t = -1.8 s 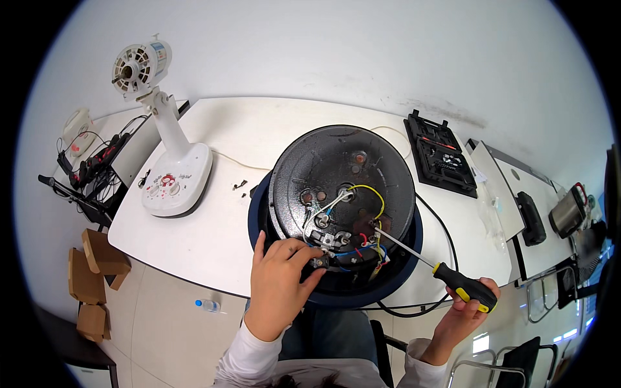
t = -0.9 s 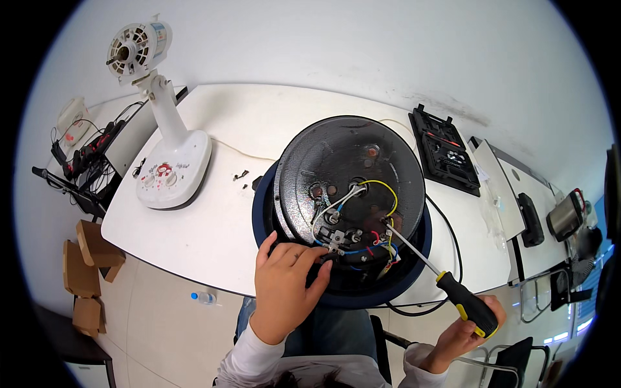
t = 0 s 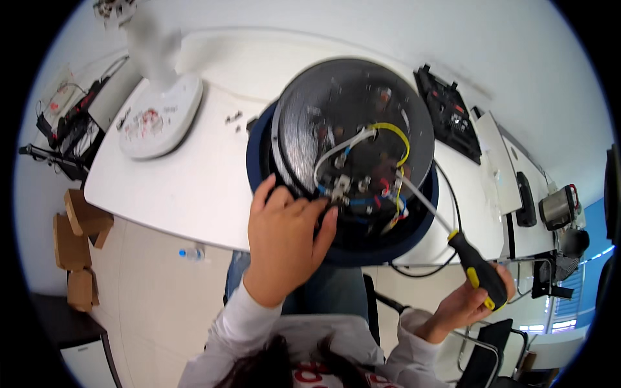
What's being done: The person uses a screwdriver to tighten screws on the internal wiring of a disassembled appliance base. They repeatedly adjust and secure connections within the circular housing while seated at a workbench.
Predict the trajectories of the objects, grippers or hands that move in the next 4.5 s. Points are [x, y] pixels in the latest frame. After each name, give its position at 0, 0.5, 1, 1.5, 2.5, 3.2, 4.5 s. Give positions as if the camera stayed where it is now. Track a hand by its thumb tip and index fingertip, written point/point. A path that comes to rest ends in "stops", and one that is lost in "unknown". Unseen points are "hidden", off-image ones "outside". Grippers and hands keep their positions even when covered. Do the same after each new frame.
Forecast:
black and yellow screwdriver: [464, 250] [470, 245] [486, 199] [485, 185] [459, 196] [451, 201] [486, 174]
left hand: [328, 211]/[324, 203] [330, 210]/[323, 208] [333, 208]/[318, 216] [328, 213]/[321, 211] [335, 214]/[319, 218] [289, 157]/[275, 114] [291, 164]/[277, 113]
right hand: [482, 296]/[502, 266] [491, 295]/[512, 270] [533, 219]/[535, 184] [546, 204]/[558, 188] [547, 217]/[519, 240] [541, 244]/[506, 252] [567, 234]/[554, 163]

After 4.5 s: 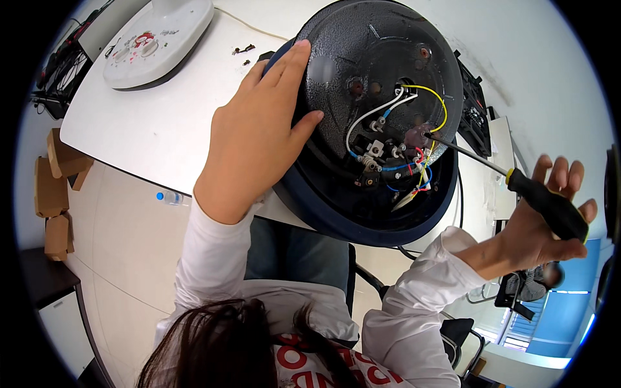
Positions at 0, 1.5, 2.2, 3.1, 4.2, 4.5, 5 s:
black and yellow screwdriver: [524, 186] [505, 217] [522, 196] [523, 199] [543, 169] [537, 164] [528, 177]
left hand: [309, 112]/[307, 47] [303, 121]/[306, 53] [300, 122]/[302, 56] [478, 205]/[505, 176] [522, 210]/[542, 173] [551, 224]/[566, 173] [526, 195]/[545, 154]
right hand: [577, 273]/[585, 205] [560, 276]/[544, 279] [585, 237]/[572, 211] [537, 245]/[555, 217] [545, 228]/[560, 210] [542, 241]/[558, 223] [541, 243]/[555, 225]

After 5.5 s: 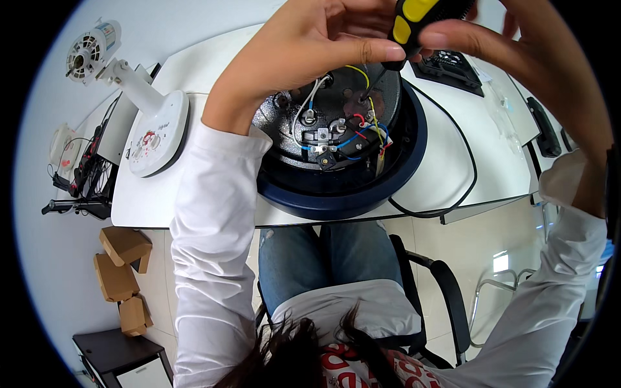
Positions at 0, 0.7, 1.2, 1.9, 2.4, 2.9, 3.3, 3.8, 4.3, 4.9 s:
black and yellow screwdriver: [408, 34] [414, 38] [427, 36] [428, 45] [432, 47] [412, 39] [421, 42] [405, 37] [409, 26] [407, 39]
left hand: [406, 58]/[416, 33] [401, 74]/[408, 34] [444, 85]/[449, 44] [434, 86]/[431, 42] [427, 80]/[431, 44] [407, 70]/[424, 41] [434, 86]/[422, 48] [368, 72]/[391, 53] [427, 73]/[421, 20] [407, 66]/[400, 35]
right hand: [511, 95]/[528, 72] [513, 100]/[529, 76] [511, 97]/[526, 75] [505, 92]/[523, 72] [506, 93]/[525, 72] [511, 99]/[530, 77] [519, 99]/[538, 79] [520, 103]/[540, 81] [516, 105]/[536, 83] [513, 104]/[533, 84]

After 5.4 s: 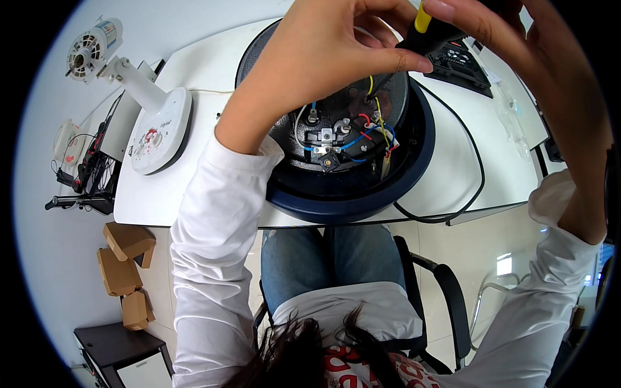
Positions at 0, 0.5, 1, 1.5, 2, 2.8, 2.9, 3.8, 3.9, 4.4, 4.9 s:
black and yellow screwdriver: [422, 35] [425, 37] [427, 38] [430, 39] [430, 42] [483, 67] [477, 64] [498, 86] [509, 84] [536, 94] [525, 98]
left hand: [429, 69]/[422, 34] [430, 71]/[423, 37] [434, 73]/[425, 35] [436, 71]/[429, 38] [447, 79]/[437, 42] [367, 39]/[358, 20] [332, 40]/[332, 29] [339, 78]/[344, 74] [341, 82]/[341, 77] [348, 96]/[349, 90] [346, 96]/[343, 93]
right hand: [532, 116]/[552, 92] [533, 120]/[554, 95] [534, 119]/[555, 94] [510, 88]/[532, 55] [492, 72]/[517, 30] [544, 55]/[533, 18] [541, 54]/[532, 19] [557, 86]/[556, 53] [570, 92]/[569, 61] [589, 121]/[578, 93] [560, 129]/[565, 100]

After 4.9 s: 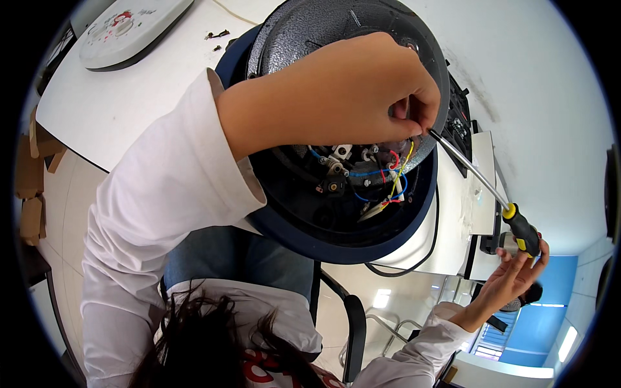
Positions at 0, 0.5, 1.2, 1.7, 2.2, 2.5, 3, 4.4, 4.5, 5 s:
black and yellow screwdriver: [513, 217] [480, 220] [459, 221] [460, 221] [470, 225] [455, 218] [451, 215] [470, 229] [478, 243] [470, 239]
left hand: [415, 131]/[411, 125] [402, 120]/[408, 108] [417, 93]/[411, 81] [416, 83]/[419, 72] [410, 83]/[408, 75] [407, 82]/[404, 74] [410, 85]/[410, 75] [391, 88]/[406, 86] [392, 102]/[407, 99] [376, 130]/[422, 121]
right hand: [525, 256]/[541, 240] [502, 260]/[506, 214] [480, 242]/[476, 231] [481, 242]/[476, 231] [486, 250]/[486, 237] [473, 244]/[474, 231] [470, 240]/[470, 228] [492, 262]/[487, 250] [500, 270]/[494, 261] [492, 267]/[488, 258]

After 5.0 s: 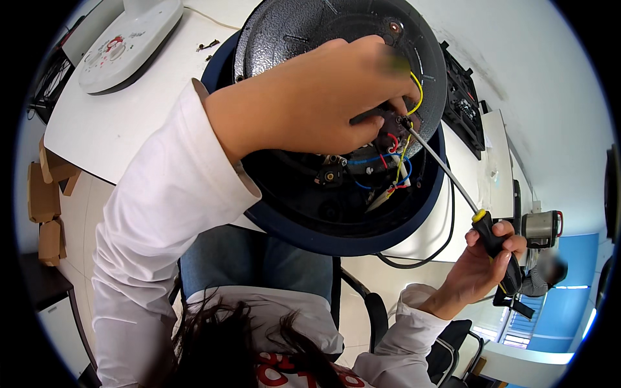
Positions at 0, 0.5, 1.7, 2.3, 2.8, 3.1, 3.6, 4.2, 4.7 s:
black and yellow screwdriver: [483, 224] [491, 217] [528, 162] [523, 153] [520, 155] [546, 140] [546, 142] [555, 140] [548, 133]
left hand: [367, 118]/[413, 102] [361, 122]/[405, 100] [449, 96]/[469, 99] [497, 170]/[492, 142] [500, 192]/[497, 135] [530, 198]/[521, 144] [531, 199]/[539, 130] [541, 190]/[544, 116] [541, 205]/[524, 156]
right hand: [508, 253]/[505, 242] [521, 242]/[518, 230] [526, 188]/[555, 153] [522, 182]/[543, 132] [600, 161]/[585, 165] [592, 146]/[590, 141] [586, 184]/[593, 152] [583, 156]/[587, 121] [583, 154]/[585, 118]

